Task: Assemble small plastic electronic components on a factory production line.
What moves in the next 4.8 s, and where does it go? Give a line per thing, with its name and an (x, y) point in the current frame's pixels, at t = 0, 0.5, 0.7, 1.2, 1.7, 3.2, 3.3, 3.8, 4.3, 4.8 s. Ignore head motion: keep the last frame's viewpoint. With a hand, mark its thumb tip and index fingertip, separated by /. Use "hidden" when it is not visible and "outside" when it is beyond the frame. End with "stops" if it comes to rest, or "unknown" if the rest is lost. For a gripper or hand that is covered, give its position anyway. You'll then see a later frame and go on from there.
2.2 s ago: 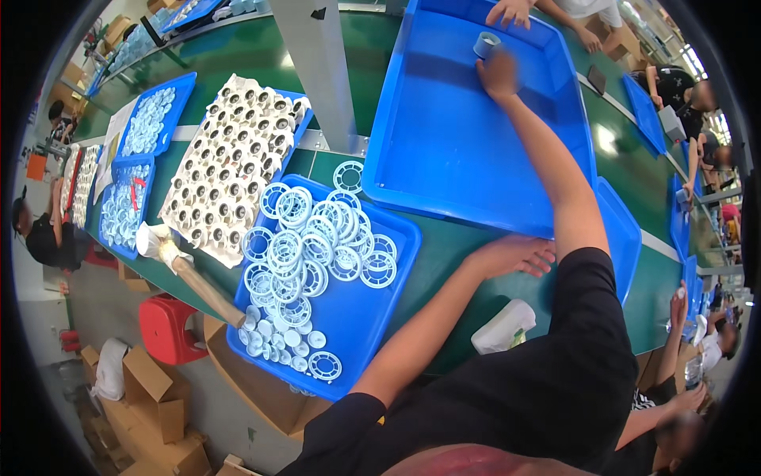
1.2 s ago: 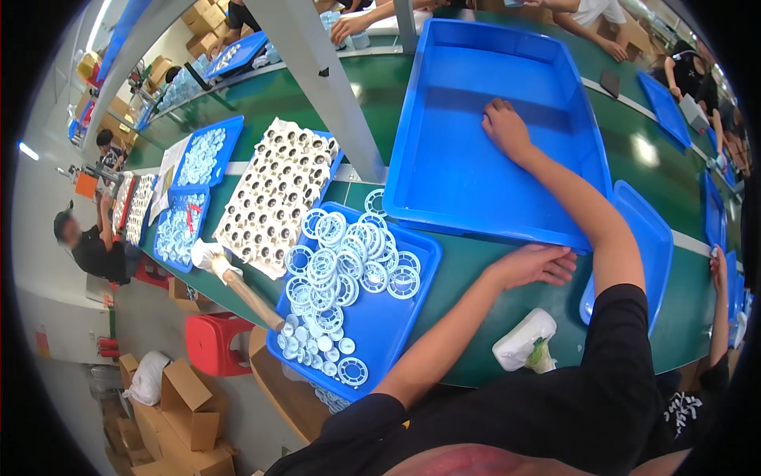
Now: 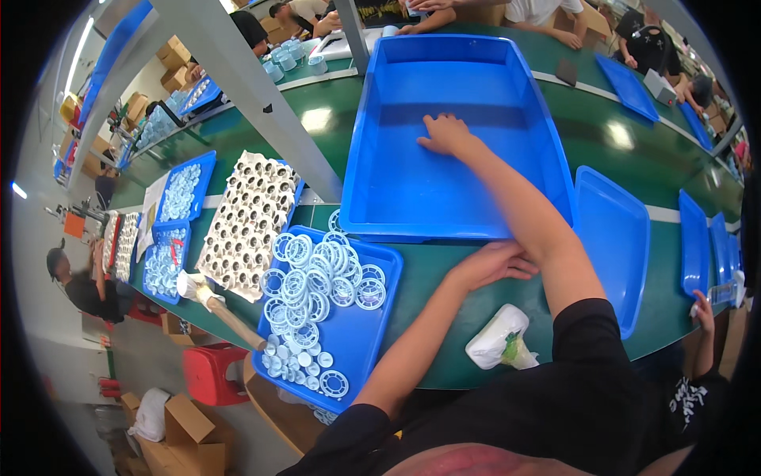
light blue cylindrical housing with wire: (431, 89) (431, 89) (431, 89) (431, 89) (431, 89) (431, 89) (431, 89) (431, 89) (431, 89) (427, 106)
right hand: (419, 144)/(430, 121) (419, 137)/(432, 120) (421, 138)/(434, 121) (420, 135)/(432, 118) (420, 136)/(432, 119) (419, 136)/(431, 121) (419, 137)/(432, 120) (419, 137)/(431, 121) (421, 137)/(432, 122) (430, 115)/(433, 94)

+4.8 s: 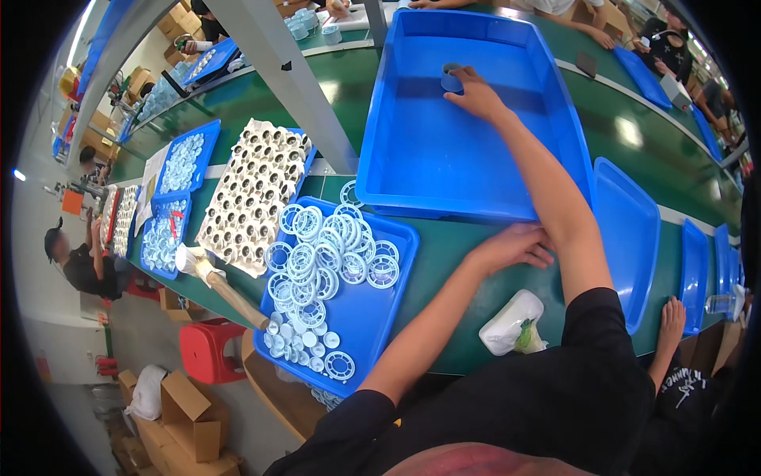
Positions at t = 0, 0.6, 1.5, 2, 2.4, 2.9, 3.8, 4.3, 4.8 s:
light blue cylindrical housing with wire: (453, 80) (448, 92) (413, 78) (638, 231) (645, 351) (486, 353) (434, 311) (456, 316) (440, 331)
left hand: (547, 233)/(557, 238) (550, 233)/(559, 238) (549, 226)/(556, 234) (537, 214)/(544, 223) (508, 205)/(515, 210) (463, 344)/(442, 310) (432, 324)/(421, 292) (429, 325)/(448, 312) (431, 317)/(432, 310)
right hand: (449, 91)/(453, 71) (446, 97)/(447, 78) (418, 101)/(424, 67) (624, 278)/(666, 267) (626, 380)/(656, 380) (487, 374)/(503, 362) (452, 325)/(458, 299) (446, 347)/(461, 312) (442, 354)/(448, 320)

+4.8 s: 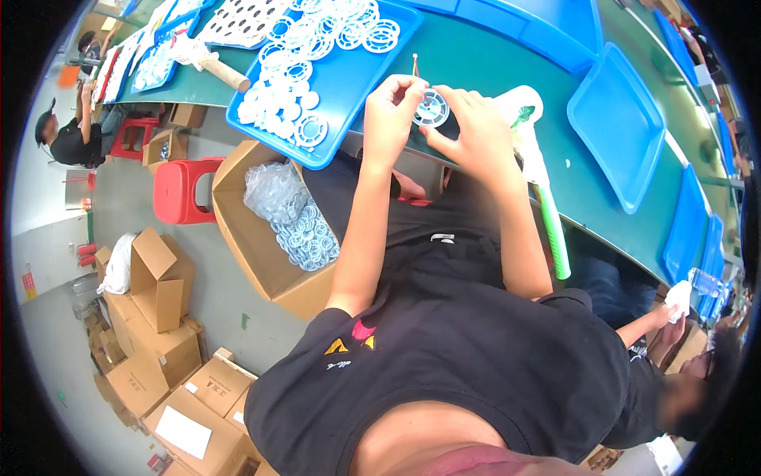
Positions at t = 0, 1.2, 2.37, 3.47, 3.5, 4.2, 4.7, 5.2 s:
light blue slotted plastic ring: (380, 38) (380, 38) (380, 38) (390, 24) (396, 15) (462, 57) (450, 86) (436, 104)
left hand: (424, 86)/(425, 85) (444, 123)/(421, 83) (449, 125)/(426, 88) (452, 125)/(435, 93) (450, 126)/(432, 93) (443, 130)/(429, 92) (444, 132)/(416, 82) (447, 134)/(422, 84)
right hand: (428, 131)/(441, 93) (311, 119)/(303, 109) (441, 97)/(439, 88) (396, 21)/(405, 16) (400, 12)/(409, 10) (461, 66)/(458, 37) (444, 105)/(455, 65) (428, 123)/(446, 84)

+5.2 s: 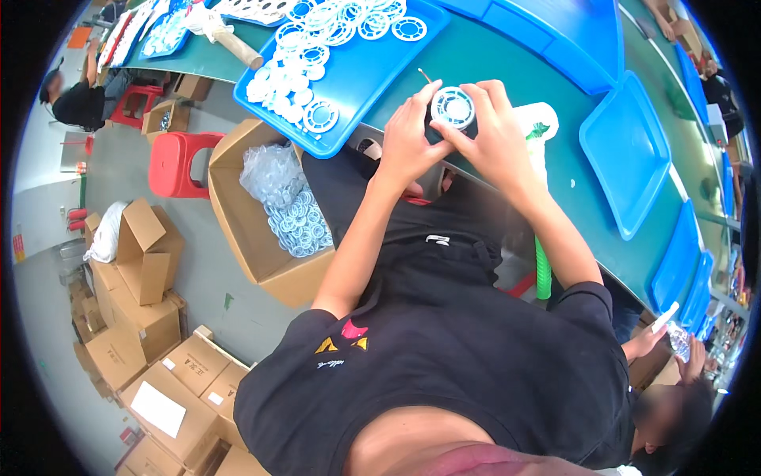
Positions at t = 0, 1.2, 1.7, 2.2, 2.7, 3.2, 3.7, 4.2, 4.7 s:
light blue cylindrical housing with wire: (452, 112) (452, 113) (473, 102) (470, 104) (476, 104) (472, 105) (476, 103) (470, 101) (469, 101)
green-handled mallet with white wrapped head: (537, 164) (537, 164) (535, 167) (520, 154) (548, 148) (523, 137) (546, 130) (532, 126) (528, 114)
light blue slotted plastic ring: (452, 107) (452, 110) (477, 100) (472, 101) (478, 100) (474, 102) (478, 100) (472, 98) (472, 100)
small light blue round cap: (454, 109) (452, 109) (477, 99) (474, 100) (479, 99) (476, 102) (480, 99) (473, 98) (470, 99)
left hand: (457, 138)/(439, 85) (472, 127)/(441, 91) (489, 122)/(474, 81) (487, 124)/(476, 81) (489, 124)/(477, 79) (487, 124)/(475, 77) (491, 125)/(474, 75) (481, 121)/(456, 65) (473, 123)/(442, 57)
right hand: (441, 125)/(464, 88) (440, 123)/(465, 97) (527, 183)/(549, 174) (528, 158)/(516, 162) (558, 150)/(536, 156) (532, 141)/(515, 155) (554, 130)/(529, 144) (545, 126)/(524, 148) (524, 112)/(521, 139)

